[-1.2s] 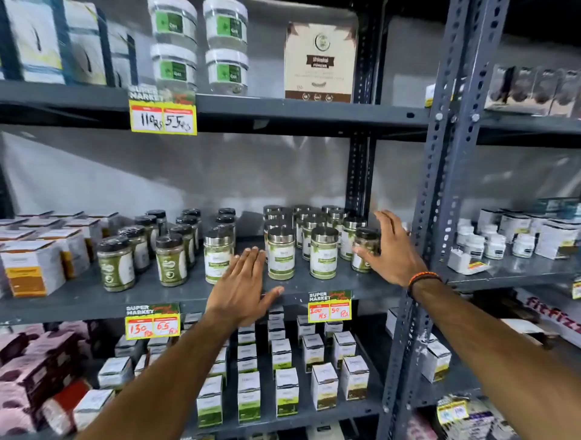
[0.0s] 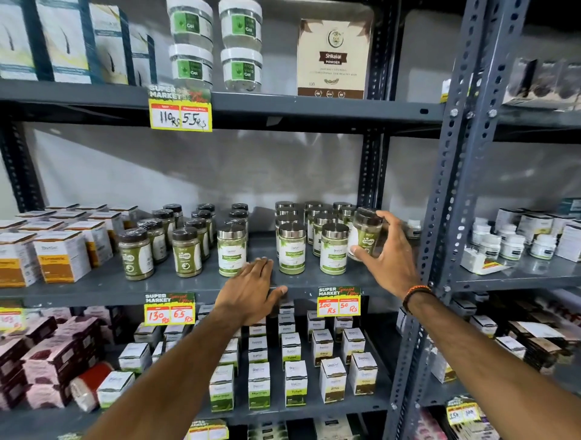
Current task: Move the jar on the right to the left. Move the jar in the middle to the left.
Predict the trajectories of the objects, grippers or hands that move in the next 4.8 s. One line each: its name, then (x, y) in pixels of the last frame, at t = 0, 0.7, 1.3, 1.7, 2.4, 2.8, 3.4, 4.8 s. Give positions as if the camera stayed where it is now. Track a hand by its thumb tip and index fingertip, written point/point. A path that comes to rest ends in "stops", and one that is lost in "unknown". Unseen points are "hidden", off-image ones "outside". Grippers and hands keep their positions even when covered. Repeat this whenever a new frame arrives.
green-label jar with dark lid: (364, 233) (219, 254) (203, 258) stops
white-label jar with silver lid: (231, 250) (231, 250) (231, 250) (231, 250) (232, 247) (256, 234) (372, 231) (376, 248)
left hand: (285, 285)/(268, 257) (113, 273)/(98, 248) (119, 292)/(109, 274) (120, 292)/(110, 274) (120, 292)/(109, 273) (129, 257)/(110, 232) (279, 261)/(257, 235) (276, 286)/(263, 267)
right hand: (352, 250)/(377, 212) (209, 272)/(226, 226) (191, 279)/(216, 233) (205, 266)/(230, 236) (224, 262)/(240, 225) (250, 247)/(267, 209) (367, 241)/(385, 202) (363, 269)/(379, 261)

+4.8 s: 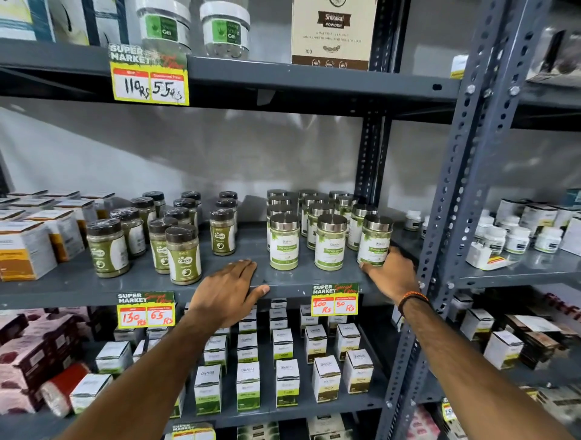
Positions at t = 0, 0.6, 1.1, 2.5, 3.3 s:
green-label jar with dark lid: (183, 255) (183, 255) (183, 255) (215, 245) (218, 242)
left hand: (266, 285)/(252, 262) (268, 283)/(253, 256) (178, 233)/(166, 197) (87, 287)/(83, 270) (88, 288)/(83, 270)
right hand: (360, 264)/(377, 255) (366, 268)/(400, 249) (251, 248)/(274, 216) (196, 273)/(219, 261) (200, 267)/(223, 261)

